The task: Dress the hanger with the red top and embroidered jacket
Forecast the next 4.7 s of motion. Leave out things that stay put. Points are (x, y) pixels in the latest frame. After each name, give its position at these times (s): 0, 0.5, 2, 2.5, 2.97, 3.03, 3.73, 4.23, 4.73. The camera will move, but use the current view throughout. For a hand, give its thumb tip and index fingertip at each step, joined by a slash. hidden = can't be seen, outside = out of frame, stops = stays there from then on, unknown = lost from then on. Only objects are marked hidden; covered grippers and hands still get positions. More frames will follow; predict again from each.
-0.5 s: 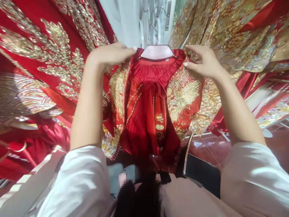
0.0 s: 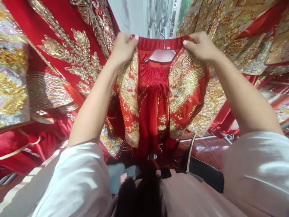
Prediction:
red jacket with gold embroidery: (158, 92) (161, 96) (161, 95) (166, 96) (161, 95) (161, 95) (162, 93) (163, 92) (158, 92)
right hand: (183, 47)/(191, 52) (194, 76)/(199, 65) (164, 116)/(160, 112) (181, 69)/(184, 53) (179, 45)/(182, 57) (181, 50)/(182, 60) (165, 114)/(174, 103) (168, 135)/(165, 128) (158, 133)/(157, 127)

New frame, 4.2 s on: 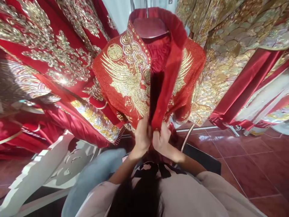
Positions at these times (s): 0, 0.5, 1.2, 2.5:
left hand: (148, 124)/(147, 113) (150, 123)/(149, 118) (137, 130)/(137, 131) (150, 132)/(147, 128)
right hand: (155, 127)/(150, 119) (151, 124)/(151, 117) (173, 131)/(172, 131) (152, 133)/(155, 132)

